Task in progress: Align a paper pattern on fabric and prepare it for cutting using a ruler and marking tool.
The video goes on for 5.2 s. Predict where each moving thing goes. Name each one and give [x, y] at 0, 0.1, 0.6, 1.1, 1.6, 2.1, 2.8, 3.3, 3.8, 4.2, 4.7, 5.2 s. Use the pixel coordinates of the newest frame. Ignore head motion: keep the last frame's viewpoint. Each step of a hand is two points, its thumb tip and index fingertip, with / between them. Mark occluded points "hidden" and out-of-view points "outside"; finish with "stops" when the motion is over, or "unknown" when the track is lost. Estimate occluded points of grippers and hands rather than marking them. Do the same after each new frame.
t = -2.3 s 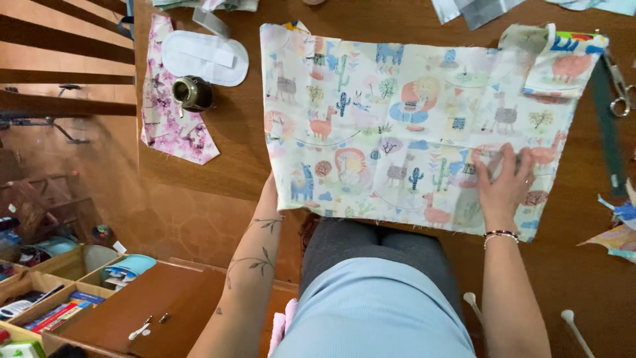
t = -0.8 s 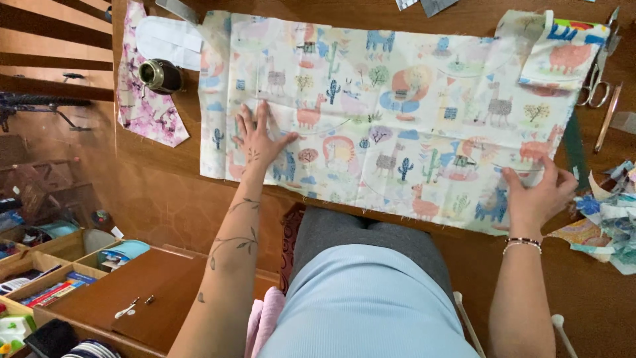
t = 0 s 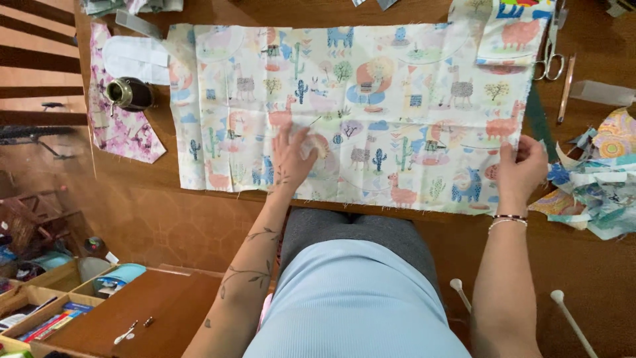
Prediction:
paper pattern: [378, 4] [378, 4] [378, 4] [378, 4] [378, 4] [378, 4] [378, 4] [378, 4] outside outside [375, 88] [340, 167]
left hand: [315, 151]/[309, 128] [322, 150]/[317, 134] [344, 171]/[338, 129] [345, 169]/[338, 129] [348, 169]/[343, 126] [349, 170]/[343, 127] [344, 166]/[341, 140] [347, 160]/[347, 139] [354, 129]/[353, 101] [338, 94]/[329, 43] [318, 98]/[319, 93] [318, 151]/[328, 136]
right hand: [508, 143]/[519, 140] [507, 138]/[521, 133] [531, 35]/[521, 48] [492, 3]/[489, 5] [490, 127]/[495, 122] [492, 151]/[516, 148] [476, 111]/[492, 103] outside outside [431, 48]/[427, 15] [395, 120]/[472, 46] [371, 146]/[420, 76]

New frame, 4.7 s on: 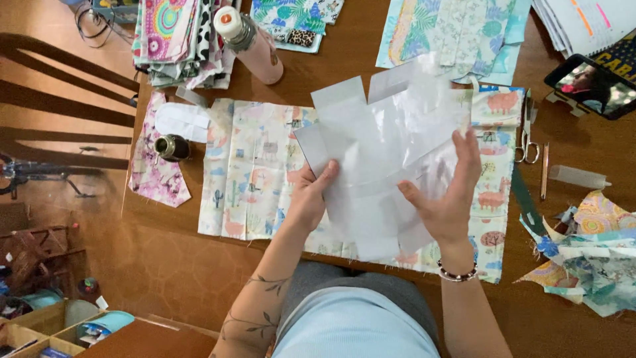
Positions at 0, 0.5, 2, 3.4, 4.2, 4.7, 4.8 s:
paper pattern: [383, 159] [353, 225] [369, 223] [376, 186] [371, 246] [366, 205] [370, 212]
left hand: [336, 162]/[337, 158] [333, 204]/[341, 192] [326, 174]/[340, 178] [335, 196]/[331, 178] [370, 202]/[368, 192] [334, 175]/[338, 172] [338, 180]/[341, 177]
right hand: [397, 182]/[454, 134] [378, 202]/[417, 151] [413, 191]/[412, 179] [417, 199]/[423, 177] [388, 184]/[390, 174] [400, 194]/[418, 155] [398, 187]/[411, 163]

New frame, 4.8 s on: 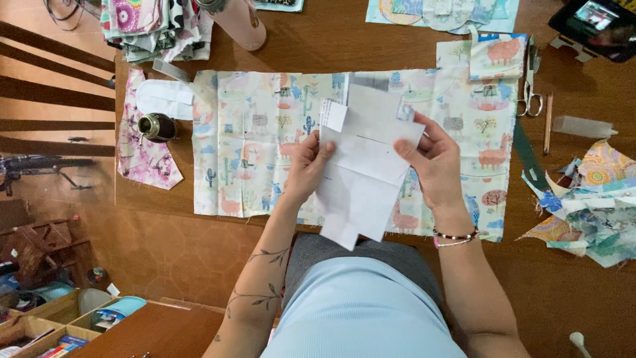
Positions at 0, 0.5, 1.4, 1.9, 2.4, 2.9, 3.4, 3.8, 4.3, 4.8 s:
paper pattern: [364, 161] [377, 158] [389, 163] [361, 138] [365, 167] [364, 164] [369, 162] [370, 163] stops
left hand: [332, 142]/[335, 140] [339, 145]/[328, 124] [354, 169]/[352, 170] [371, 200]/[379, 196] [385, 195]/[394, 173] [387, 189]/[391, 161] [384, 188]/[388, 161] [382, 191]/[388, 160] [382, 199]/[387, 159] [388, 199]/[384, 158]
right hand: [396, 144]/[409, 118] [398, 135]/[411, 129] [402, 145]/[412, 139] [424, 133]/[417, 124] [399, 162]/[403, 146] [397, 158]/[397, 149] [381, 175]/[387, 153] [382, 177]/[387, 154] [381, 179]/[386, 152] [386, 172]/[389, 148]

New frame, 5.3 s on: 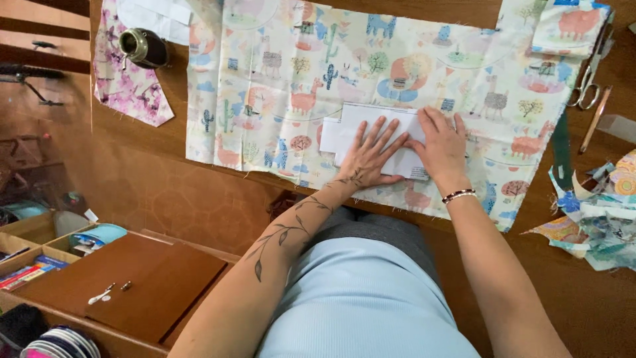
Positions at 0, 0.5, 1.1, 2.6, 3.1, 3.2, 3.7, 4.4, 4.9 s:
teal plastic ruler: [561, 151] [561, 151] [561, 151] [559, 139] [612, 128] [606, 117] [419, 148] [412, 155] [413, 154]
left hand: [404, 179]/[408, 133] [403, 179]/[407, 133] [399, 179]/[408, 134] [402, 168]/[408, 135] [402, 168]/[409, 134] [403, 168]/[408, 135] [396, 171]/[420, 128] [392, 167]/[421, 126] [393, 166]/[420, 126]
right hand: [408, 143]/[421, 111] [407, 143]/[420, 112] [396, 153]/[412, 127] [554, 152]/[570, 148] [603, 172]/[619, 157] [575, 175]/[595, 154] [407, 198]/[419, 180] [398, 189]/[411, 178] [403, 187]/[412, 175]

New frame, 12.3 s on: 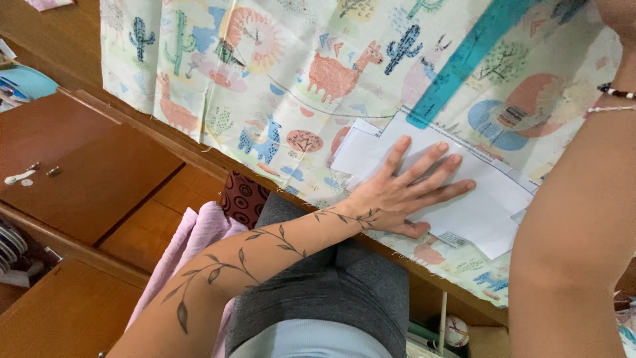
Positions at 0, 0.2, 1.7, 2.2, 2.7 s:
left hand: [429, 235]/[469, 185] [427, 236]/[468, 185] [427, 235]/[467, 185] [428, 234]/[469, 186] [429, 220]/[474, 186]

